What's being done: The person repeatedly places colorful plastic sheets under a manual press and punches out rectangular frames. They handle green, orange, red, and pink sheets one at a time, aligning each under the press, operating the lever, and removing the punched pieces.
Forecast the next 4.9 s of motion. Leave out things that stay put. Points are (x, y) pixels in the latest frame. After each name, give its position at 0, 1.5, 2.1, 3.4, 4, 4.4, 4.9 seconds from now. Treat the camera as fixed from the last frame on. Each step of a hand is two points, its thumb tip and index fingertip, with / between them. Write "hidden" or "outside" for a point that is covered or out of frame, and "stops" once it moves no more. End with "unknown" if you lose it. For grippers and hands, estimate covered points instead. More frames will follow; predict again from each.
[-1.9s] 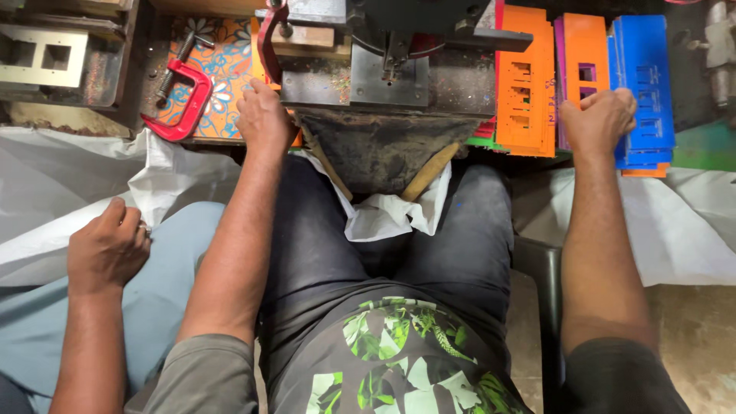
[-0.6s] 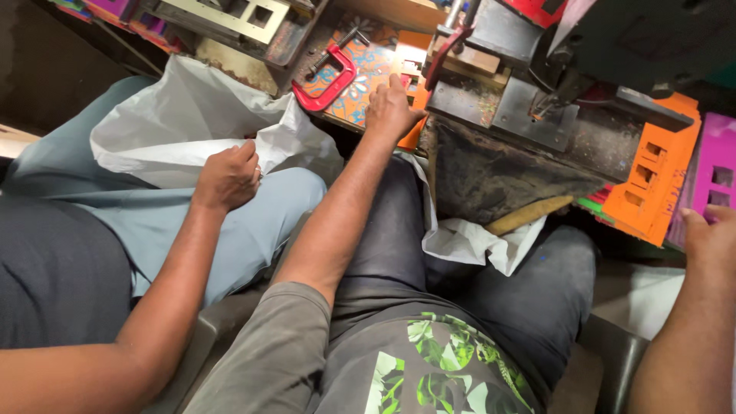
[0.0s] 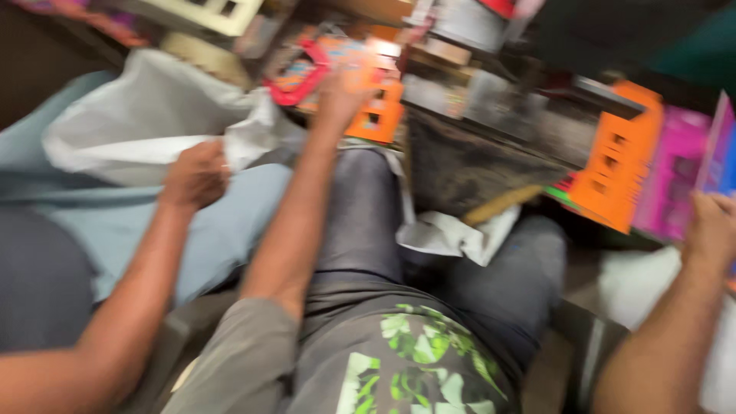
pink plastic sheet with cutouts: (716, 149) (586, 189) (608, 144) (602, 140) (546, 118) (531, 112) (531, 112)
left hand: (383, 87)/(352, 48) (488, 169)/(495, 158) (505, 175)/(513, 128) (489, 176)/(509, 127) (443, 154)/(460, 106) (428, 139)/(445, 102) (427, 147)/(445, 102)
right hand: (698, 190)/(693, 190) (627, 239)/(649, 225) (638, 192)/(661, 175) (638, 187)/(679, 163) (589, 162)/(627, 139) (572, 159)/(610, 138) (571, 157)/(608, 139)

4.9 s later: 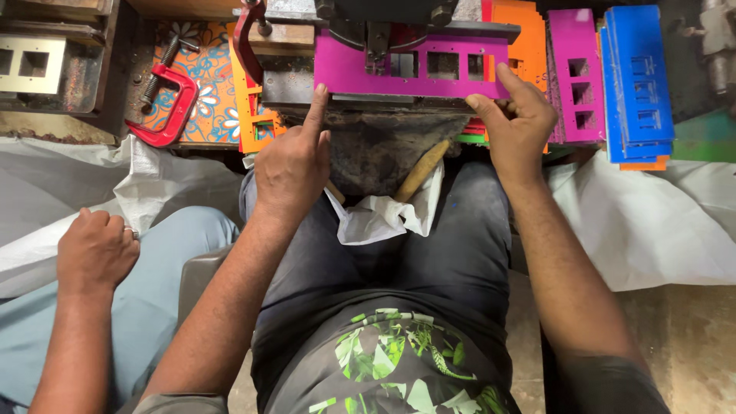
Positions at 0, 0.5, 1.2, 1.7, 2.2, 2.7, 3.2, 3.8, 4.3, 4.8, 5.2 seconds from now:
pink plastic sheet with cutouts: (412, 66) (412, 67) (412, 67) (411, 67) (412, 67) (411, 67) (413, 66) (413, 62) (415, 61) (421, 81) (296, 203)
right hand: (471, 98)/(498, 67) (472, 97)/(496, 68) (474, 96)/(497, 67) (474, 97)/(497, 68) (473, 96)/(497, 67) (474, 97)/(497, 67) (475, 95)/(500, 63) (507, 58)/(537, 27) (501, 49)/(529, 14) (508, 73)/(522, 49) (385, 232)/(374, 224)

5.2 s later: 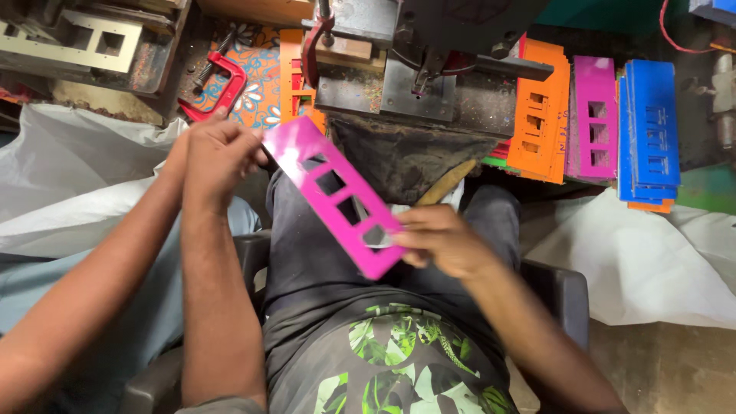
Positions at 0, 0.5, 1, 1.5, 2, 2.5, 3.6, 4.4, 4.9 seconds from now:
pink plastic sheet with cutouts: (335, 197) (302, 92) (305, 117) stops
pink plastic sheet with cutouts: (595, 117) (595, 117) (593, 115) (601, 103) (562, 132) (512, 102) (515, 103) (515, 103) (460, 91)
left hand: (261, 130)/(260, 146) (274, 136)/(256, 131) (267, 142)/(257, 135) (265, 147)/(256, 143) (316, 167)/(310, 180) (428, 175)/(429, 116) (423, 169)/(417, 109) (422, 170)/(416, 110) (378, 152)/(367, 102)
right hand: (402, 238)/(391, 230) (317, 154)/(315, 155) (567, 155)/(581, 155) (578, 136)/(587, 144) (596, 188)/(607, 167) (553, 141)/(559, 121) (549, 130)/(574, 101) (550, 130)/(574, 102) (504, 126)/(540, 96)

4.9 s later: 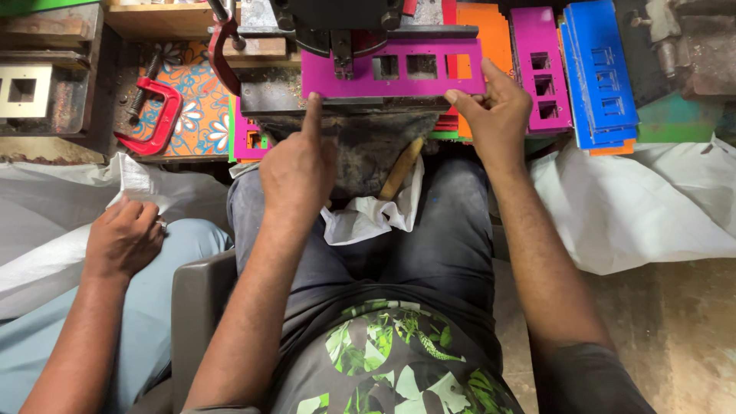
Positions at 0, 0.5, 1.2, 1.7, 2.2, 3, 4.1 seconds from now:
pink plastic sheet with cutouts: (392, 67) (380, 66) (381, 76) (384, 86) (383, 79) (382, 67) (382, 66)
left hand: (330, 146)/(305, 97) (323, 145)/(305, 115) (162, 222)/(150, 230) (159, 221)/(148, 229) (175, 217)/(164, 218) (294, 96)/(287, 84) (295, 96)/(285, 80)
right hand: (451, 94)/(480, 56) (436, 93)/(454, 56) (440, 87)/(451, 61) (442, 87)/(470, 94) unknown

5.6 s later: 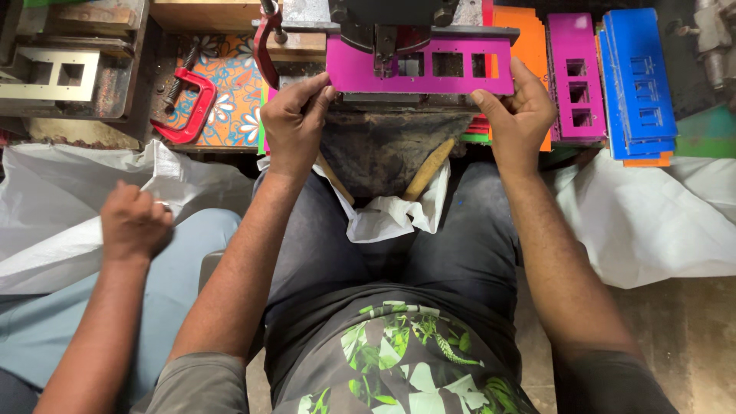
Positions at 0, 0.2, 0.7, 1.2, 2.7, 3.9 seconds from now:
pink plastic sheet with cutouts: (420, 64) (420, 64) (373, 180) (256, 136) (276, 115) (276, 115)
pink plastic sheet with cutouts: (576, 76) (576, 76) (576, 76) (576, 76) (596, 60) (493, 73)
left hand: (332, 89)/(326, 74) (329, 87)/(327, 79) (272, 172)/(268, 156) (250, 148)/(259, 154) (263, 90)/(246, 99) (426, 143)/(425, 129)
right hand: (478, 90)/(509, 58) (483, 93)/(506, 62) (459, 201)/(451, 183) (284, 186)/(278, 187) (586, 100)/(592, 113) (535, 101)/(561, 69)

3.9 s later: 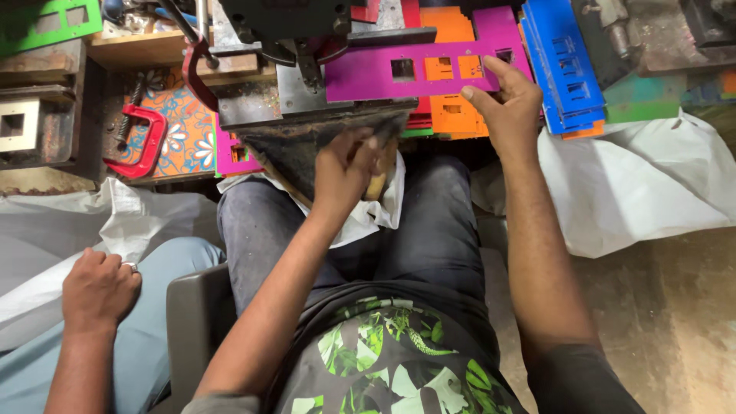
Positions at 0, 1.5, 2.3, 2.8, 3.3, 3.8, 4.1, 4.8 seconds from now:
pink plastic sheet with cutouts: (412, 69) (368, 68) (343, 71) stops
left hand: (371, 143)/(369, 130) (315, 149)/(311, 100) (285, 147)/(283, 104) stops
right hand: (466, 90)/(484, 57) (441, 90)/(462, 53) (411, 90)/(426, 54) (409, 89)/(425, 54) (409, 89)/(428, 54) (411, 88)/(432, 57) stops

